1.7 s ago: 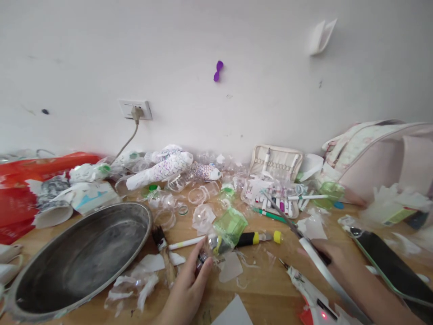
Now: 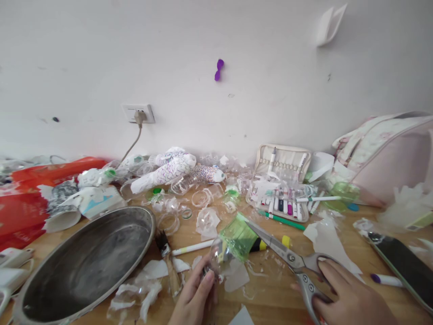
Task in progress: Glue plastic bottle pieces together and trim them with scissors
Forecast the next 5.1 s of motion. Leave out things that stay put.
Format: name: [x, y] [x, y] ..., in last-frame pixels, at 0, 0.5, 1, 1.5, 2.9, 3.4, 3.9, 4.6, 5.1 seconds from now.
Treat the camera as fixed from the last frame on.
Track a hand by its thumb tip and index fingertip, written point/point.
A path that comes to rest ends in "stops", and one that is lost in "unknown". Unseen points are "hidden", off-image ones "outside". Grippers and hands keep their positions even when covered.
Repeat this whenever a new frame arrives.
right hand: [323, 285]/[314, 265] [324, 283]/[315, 266] [338, 291]/[323, 280] [323, 284]/[319, 288] [324, 283]/[317, 275] [311, 282]/[315, 281] [303, 289]/[314, 263] [332, 287]/[321, 279] [334, 287]/[322, 285]

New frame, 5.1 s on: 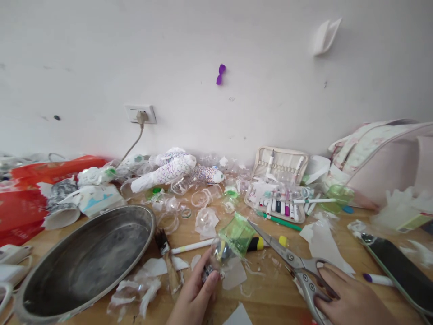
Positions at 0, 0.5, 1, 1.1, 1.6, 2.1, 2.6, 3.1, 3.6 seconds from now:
right hand: [327, 285]/[316, 282] [304, 295]/[308, 264] [315, 279]/[317, 272] [319, 282]/[321, 283] [328, 283]/[317, 280] [306, 286]/[309, 266] [298, 283]/[312, 261] [330, 285]/[317, 275] [328, 285]/[318, 287]

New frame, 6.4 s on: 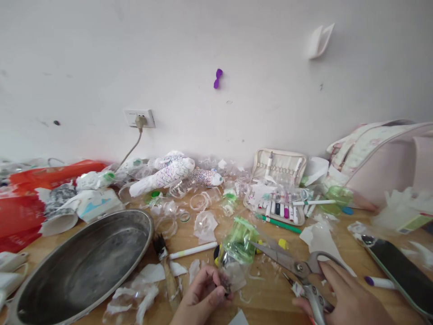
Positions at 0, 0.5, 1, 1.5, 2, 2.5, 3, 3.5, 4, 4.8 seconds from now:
large silver scissors: [300, 268] [298, 265] [298, 262] [300, 262] [306, 258] [298, 261] [297, 260] [297, 259] [298, 259] [300, 262]
left hand: [222, 286]/[219, 288] [223, 289]/[219, 291] [225, 293]/[221, 294] [223, 289]/[221, 289] [221, 284]/[219, 285] [223, 290]/[221, 291] [225, 296]/[223, 296] [221, 286]/[220, 286] [221, 289]/[220, 290] [223, 290]/[221, 294]
right hand: [300, 289]/[316, 263] [305, 283]/[316, 266] [335, 287]/[320, 271] [341, 286]/[330, 293] [322, 278]/[322, 283] [303, 277]/[316, 256] [336, 287]/[323, 276] [338, 288]/[323, 278] [316, 275]/[321, 269] [339, 288]/[325, 285]

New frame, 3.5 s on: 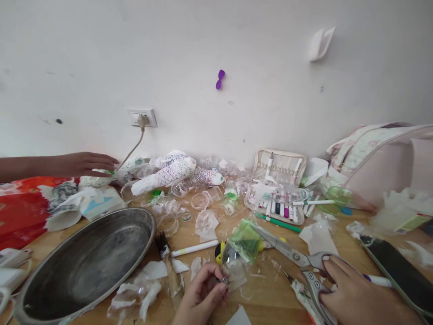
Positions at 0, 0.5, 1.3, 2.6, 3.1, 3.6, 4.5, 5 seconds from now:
large silver scissors: [296, 257] [297, 257] [299, 260] [297, 260] [298, 256] [300, 257] [305, 263] [298, 258]
right hand: [337, 285]/[322, 275] [315, 272]/[320, 267] [337, 285]/[324, 282] [324, 280]/[318, 264] [334, 282]/[319, 262] [339, 283]/[325, 272] [316, 277]/[319, 270] [333, 283]/[321, 262]

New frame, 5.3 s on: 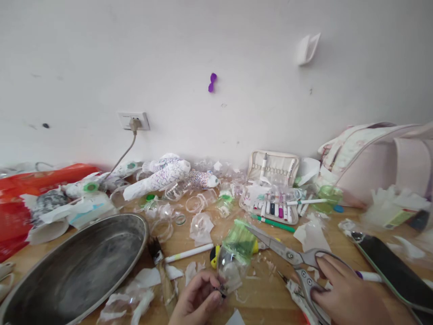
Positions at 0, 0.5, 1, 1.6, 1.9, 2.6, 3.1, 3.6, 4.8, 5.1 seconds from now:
large silver scissors: [291, 255] [291, 256] [290, 255] [292, 260] [300, 251] [292, 260] [294, 260] [294, 263] [291, 257] [292, 258]
right hand: [323, 279]/[313, 265] [330, 283]/[322, 281] [327, 281]/[320, 280] [330, 285]/[321, 289] [325, 272]/[315, 273] [319, 279]/[313, 258] [330, 286]/[317, 277] [331, 285]/[317, 284] [319, 281]/[311, 263] [326, 283]/[318, 275]

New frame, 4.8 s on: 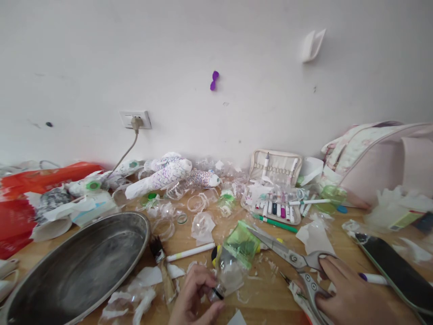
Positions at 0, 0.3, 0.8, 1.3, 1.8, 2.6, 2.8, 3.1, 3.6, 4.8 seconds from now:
clear and green plastic bottle piece: [237, 253] [237, 253] [236, 252] [232, 250] [230, 249] [229, 248] [228, 247] [231, 250] stops
left hand: [220, 300]/[216, 289] [220, 298]/[216, 287] [220, 297]/[215, 288] [218, 295]/[215, 290] [216, 294]/[214, 294] [215, 293]/[215, 293] [216, 294]/[215, 295] [219, 298]/[217, 296] stops
right hand: [323, 283]/[314, 264] [330, 286]/[322, 277] [337, 285]/[324, 280] [302, 277]/[312, 254] [329, 289]/[327, 297] [311, 279]/[310, 273] [302, 284]/[309, 262] [309, 279]/[308, 260] [320, 283]/[313, 266] [323, 289]/[314, 288]

